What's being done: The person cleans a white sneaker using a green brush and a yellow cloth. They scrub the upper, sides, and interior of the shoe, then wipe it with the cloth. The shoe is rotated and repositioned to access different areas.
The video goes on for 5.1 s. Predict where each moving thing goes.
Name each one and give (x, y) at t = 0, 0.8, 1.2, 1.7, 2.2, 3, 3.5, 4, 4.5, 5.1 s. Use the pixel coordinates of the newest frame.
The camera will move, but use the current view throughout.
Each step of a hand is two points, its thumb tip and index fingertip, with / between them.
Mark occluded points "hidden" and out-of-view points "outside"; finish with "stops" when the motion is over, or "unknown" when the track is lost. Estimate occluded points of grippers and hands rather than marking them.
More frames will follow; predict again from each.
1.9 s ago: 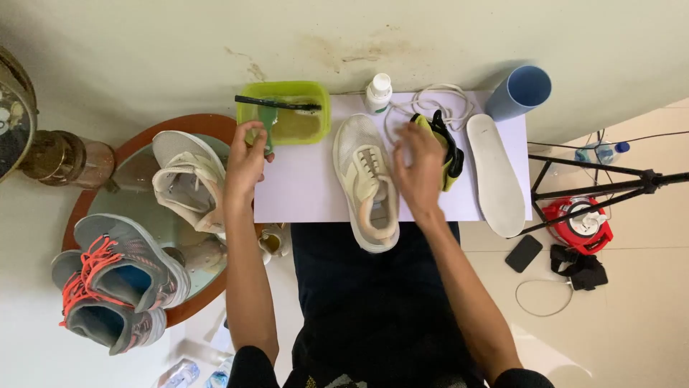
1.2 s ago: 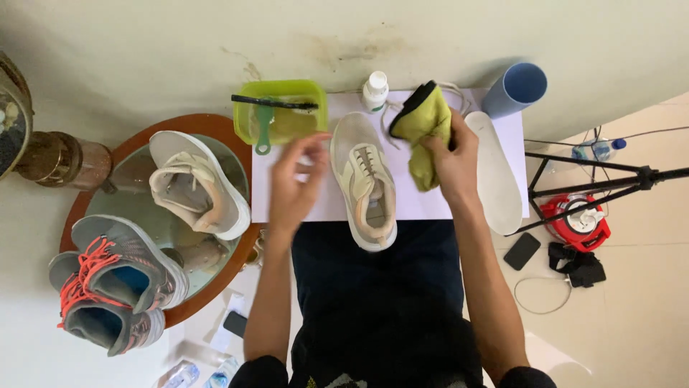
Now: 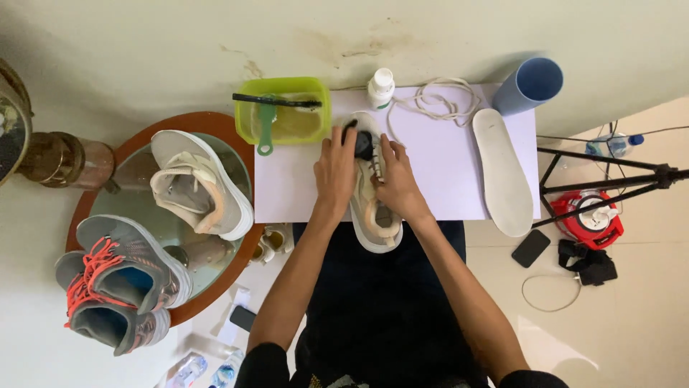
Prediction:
white sneaker: (370, 183) (368, 186) (370, 183) (371, 183) (373, 184) (369, 184) (377, 194) (368, 190) (361, 198) (358, 199)
green brush: (266, 123) (266, 123) (266, 123) (266, 123) (266, 123) (284, 128) (283, 119) (275, 121) (363, 178) (336, 177)
yellow cloth with black edge: (357, 145) (359, 167) (352, 217) (334, 172) (430, 161) (450, 163) stops
left hand: (345, 156)/(352, 136) (347, 167)/(354, 166) (354, 203)/(356, 200) (338, 151)/(323, 133) (351, 147)/(353, 136) (266, 133)/(270, 128) (266, 124)/(267, 131) (256, 134)/(255, 135) (336, 154)/(330, 181) (306, 156)/(302, 194)
right hand: (375, 179)/(384, 135) (378, 183)/(388, 141) (378, 184)/(389, 140) (372, 173)/(381, 138) (427, 155)/(446, 115) (369, 238)/(380, 232) (430, 143)/(411, 176) (423, 121)/(398, 163) (392, 119)/(368, 170) (385, 123)/(366, 167)

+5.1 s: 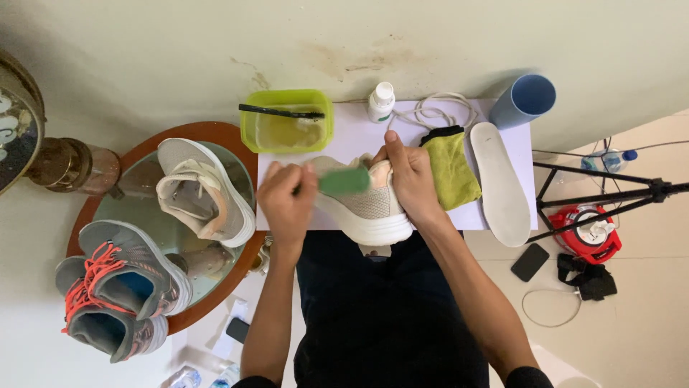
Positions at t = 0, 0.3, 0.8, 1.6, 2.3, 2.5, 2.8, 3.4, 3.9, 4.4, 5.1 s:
green brush: (339, 181) (354, 191) (369, 218) (342, 198) (354, 209) (404, 235) (332, 198) (362, 202) (376, 190) (378, 210) (349, 198)
left hand: (310, 160)/(305, 198) (321, 173)/(315, 206) (350, 185)/(323, 219) (319, 175)/(307, 209) (342, 185)/(332, 203) (383, 200)/(368, 215) (313, 180)/(309, 199) (337, 179)/(327, 202) (339, 167)/(333, 199) (355, 176)/(334, 205) (323, 174)/(315, 202)
right hand: (386, 129)/(367, 172) (377, 133)/(360, 177) (380, 134)/(358, 136) (417, 138)/(399, 148) (420, 142)/(402, 155) (419, 142)/(402, 155) (426, 152)/(409, 165) (418, 141)/(402, 153) (398, 141)/(380, 144) (381, 151)/(363, 142) (395, 156)/(381, 152)

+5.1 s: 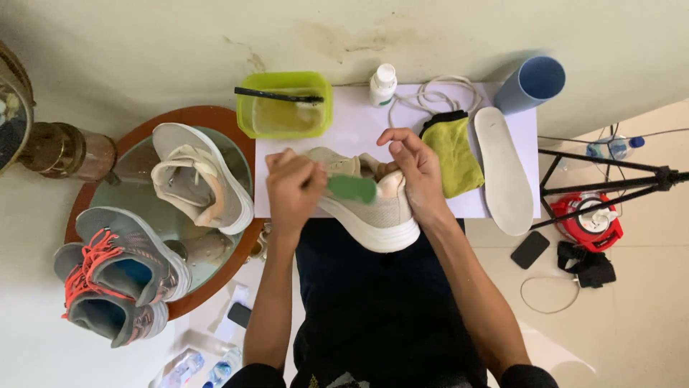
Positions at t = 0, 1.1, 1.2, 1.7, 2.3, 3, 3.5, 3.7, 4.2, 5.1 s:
green brush: (348, 188) (371, 208) (389, 213) (381, 219) (367, 194) (365, 188) (389, 205) (377, 183) (386, 214) (349, 187)
left hand: (321, 162)/(312, 191) (349, 176)/(339, 200) (365, 180)/(351, 203) (363, 189)/(339, 213) (341, 175)/(328, 211) (343, 167)/(321, 195) (369, 179)/(341, 207) (353, 163)/(333, 189) (372, 183)/(339, 206) (337, 174)/(319, 193)
right hand: (396, 144)/(381, 139) (393, 151)/(374, 148) (391, 149)/(374, 142) (395, 138)/(378, 136) (406, 129)/(395, 130) (408, 128)/(399, 130) (394, 125)/(383, 127) (393, 128)/(381, 131) (394, 129)/(382, 131) (415, 135)/(405, 136)

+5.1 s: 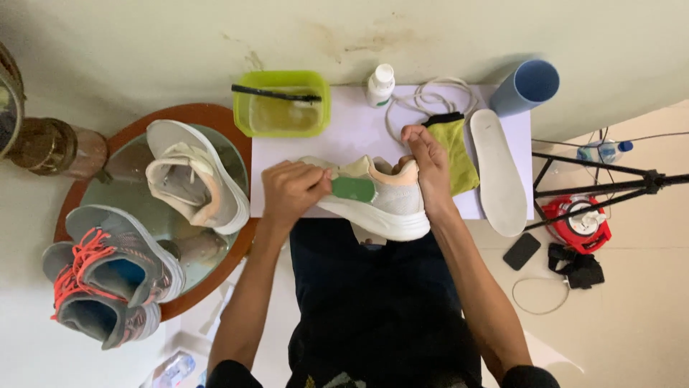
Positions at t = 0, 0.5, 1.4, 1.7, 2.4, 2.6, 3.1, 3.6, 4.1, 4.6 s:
white sneaker: (368, 198) (369, 201) (373, 211) (372, 211) (365, 212) (366, 212) (368, 211) (364, 210) (365, 212) (388, 189)
green brush: (348, 189) (373, 209) (358, 203) (353, 198) (371, 201) (367, 199) (385, 186) (379, 210) (379, 190) (337, 160)
left hand: (336, 176)/(317, 194) (360, 192)/(337, 209) (349, 185)/(335, 193) (347, 177)/(335, 188) (360, 172)/(344, 192) (358, 172)/(342, 188) (351, 163)/(341, 195) (361, 175)/(337, 202) (356, 168)/(337, 192) (307, 150)/(305, 184)
right hand: (413, 137)/(404, 138) (422, 146)/(413, 149) (417, 155)/(407, 160) (420, 158)/(410, 161) (410, 157)/(397, 162) (411, 159)/(399, 163) (402, 145)/(389, 146) (389, 145)/(373, 137) (389, 147)/(372, 140) (450, 119)/(437, 113)

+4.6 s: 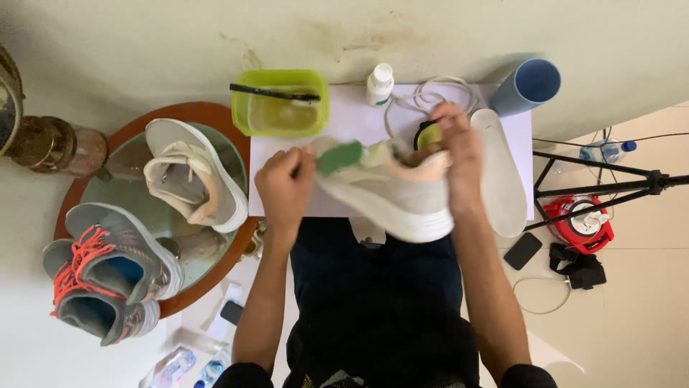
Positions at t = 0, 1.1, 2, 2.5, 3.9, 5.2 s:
white sneaker: (385, 189) (399, 194) (373, 183) (370, 175) stops
green brush: (334, 160) (260, 117) stops
yellow cloth with black edge: (430, 137) (430, 137) (430, 137) (430, 137) (350, 182) (341, 210)
left hand: (303, 149)/(302, 184) (252, 128)/(248, 127) (363, 211)/(383, 201) (354, 211)/(377, 204) (359, 186)/(349, 152) (355, 209)/(341, 185)
right hand: (448, 118)/(435, 111) (462, 151)/(454, 147) (375, 213)/(371, 207) (396, 223)/(386, 207) (374, 216)/(371, 208) (375, 193)/(379, 155)

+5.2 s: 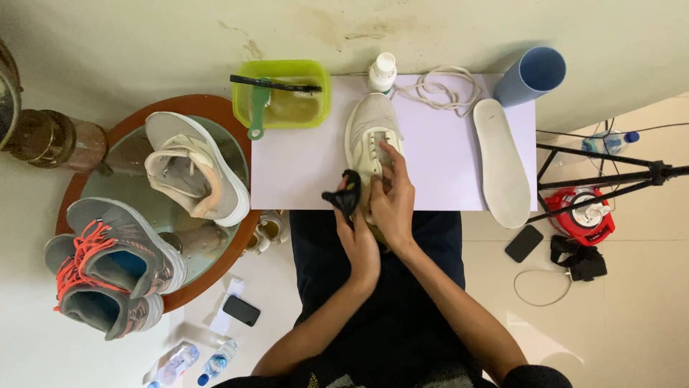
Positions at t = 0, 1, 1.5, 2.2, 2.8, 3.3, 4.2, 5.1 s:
white sneaker: (372, 164) (384, 164) (384, 165) (390, 172) (378, 161) (386, 188) (367, 186) (360, 168)
yellow cloth with black edge: (347, 198) (467, 128) (445, 134) (452, 121) stops
left hand: (359, 200)/(344, 176) (390, 169)/(400, 152) (385, 164)/(387, 153) (341, 91)/(342, 89) (325, 106)/(308, 67) (349, 205)/(379, 173) (335, 203)/(344, 207) (333, 195)/(336, 191)
right hand: (379, 184)/(382, 145) (451, 146)/(454, 137) (419, 160)/(425, 140) (434, 184)/(411, 150) (431, 155)/(396, 133) (395, 142)/(370, 146) (356, 154)/(347, 161) (366, 181)/(357, 178)

